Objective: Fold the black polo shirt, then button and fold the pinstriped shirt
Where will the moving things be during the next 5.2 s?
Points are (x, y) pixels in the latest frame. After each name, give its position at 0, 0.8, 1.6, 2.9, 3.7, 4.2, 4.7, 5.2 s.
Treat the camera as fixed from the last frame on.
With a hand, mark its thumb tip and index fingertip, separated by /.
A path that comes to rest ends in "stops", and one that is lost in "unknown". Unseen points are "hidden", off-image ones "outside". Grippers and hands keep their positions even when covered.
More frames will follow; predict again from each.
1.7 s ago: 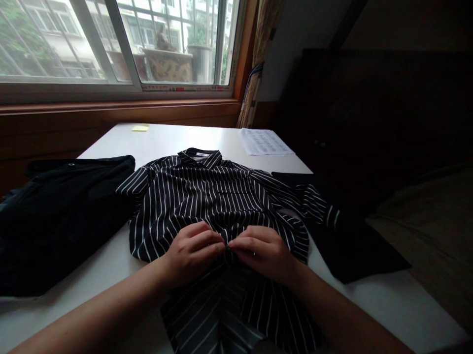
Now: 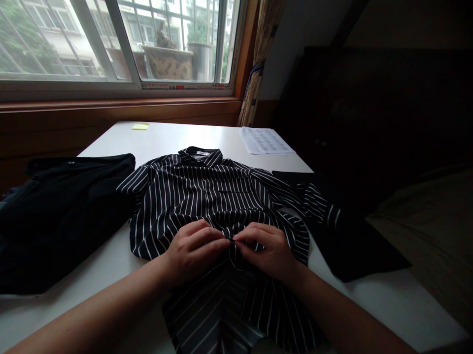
left hand: (223, 248)/(231, 244) (224, 256)/(232, 254) (221, 251)/(228, 248) (221, 255)/(229, 252) (220, 251)/(225, 249) (223, 240)/(225, 240) (222, 234)/(220, 240) (222, 236)/(221, 237)
right hand: (238, 242)/(235, 242) (238, 244)/(234, 243) (238, 252)/(234, 250) (233, 253)/(228, 246) (230, 265)/(225, 248) (238, 235)/(237, 240) (241, 228)/(241, 230) (239, 238)/(235, 239)

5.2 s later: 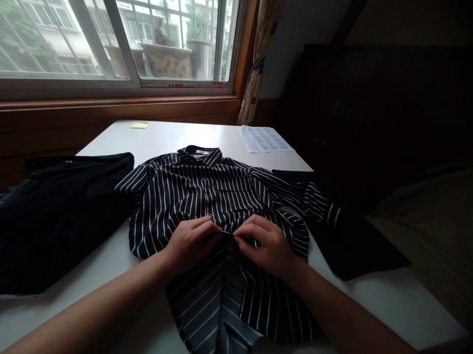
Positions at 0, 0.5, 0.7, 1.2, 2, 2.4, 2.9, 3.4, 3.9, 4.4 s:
left hand: (222, 235)/(221, 236) (222, 240)/(223, 237) (221, 239)/(221, 238) (221, 243)/(218, 245) stops
right hand: (239, 236)/(235, 237) (238, 246)/(233, 246) (234, 253)/(234, 250) (234, 242)/(230, 238) (234, 248)/(234, 244) (235, 244)/(229, 241) (235, 244)/(231, 241) (236, 243)/(231, 236) (234, 241)/(229, 239) (235, 242)/(229, 242)

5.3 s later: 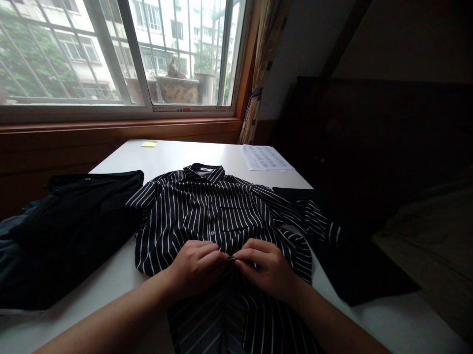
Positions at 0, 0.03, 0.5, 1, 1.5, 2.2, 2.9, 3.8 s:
black pinstriped shirt: (223, 238) (223, 238) (222, 241) (219, 257) (218, 260) (218, 263) (218, 263) (216, 252)
left hand: (226, 262)/(225, 261) (226, 262)/(225, 261) (229, 275)/(228, 275) (222, 350)/(228, 342) (237, 293)/(236, 303) (213, 241)/(218, 220) (213, 240)/(213, 217) (213, 236)/(213, 215)
right hand: (237, 263)/(233, 261) (237, 263)/(233, 261) (242, 243)/(235, 238) (242, 245)/(239, 245) (243, 246)/(250, 258) (240, 254)/(251, 267) (240, 249)/(251, 263) (248, 225)/(258, 240)

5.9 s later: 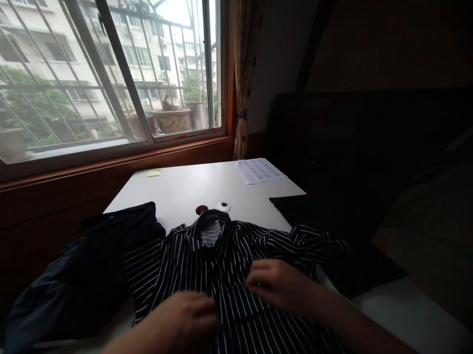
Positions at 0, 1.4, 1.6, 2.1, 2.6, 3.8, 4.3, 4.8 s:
black pinstriped shirt: (224, 297) (219, 279) (219, 279) (222, 279) (224, 279) (236, 281) stops
left hand: (204, 303)/(219, 306) (201, 203)/(201, 205) (199, 203)/(199, 205) (193, 210)/(194, 212) (231, 214)/(225, 208) (228, 204)/(224, 189) (234, 211)/(234, 194) (238, 212)/(238, 199)
right hand: (254, 291)/(249, 294) (209, 218)/(210, 220) (209, 220)/(212, 221) (237, 207)/(235, 205) (266, 232)/(268, 226) (344, 214)/(339, 214) (349, 212)/(351, 213) (300, 215)/(296, 208)

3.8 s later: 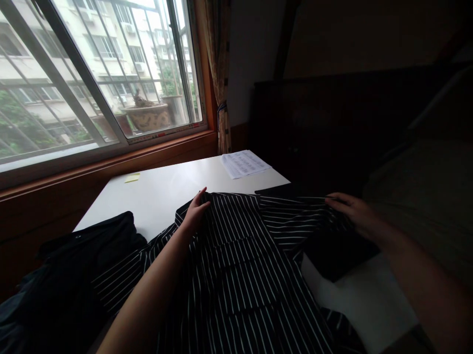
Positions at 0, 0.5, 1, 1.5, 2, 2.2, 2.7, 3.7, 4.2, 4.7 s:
left hand: (211, 203)/(207, 188) (219, 210)/(218, 192) (224, 210)/(222, 196) (208, 227)/(212, 215) (196, 257)/(198, 237) (192, 249)/(193, 231) (178, 234)/(178, 220) (179, 225)/(177, 211) (156, 247)/(162, 224) (135, 280)/(138, 278)
right hand: (325, 200)/(320, 200) (329, 197)/(331, 197) (283, 206)/(280, 200) (253, 230)/(249, 215) (255, 230)/(251, 214) (255, 230)/(251, 214) (254, 227)/(250, 211) (214, 222)/(218, 209) (223, 219)/(227, 206) (224, 219)/(227, 207)

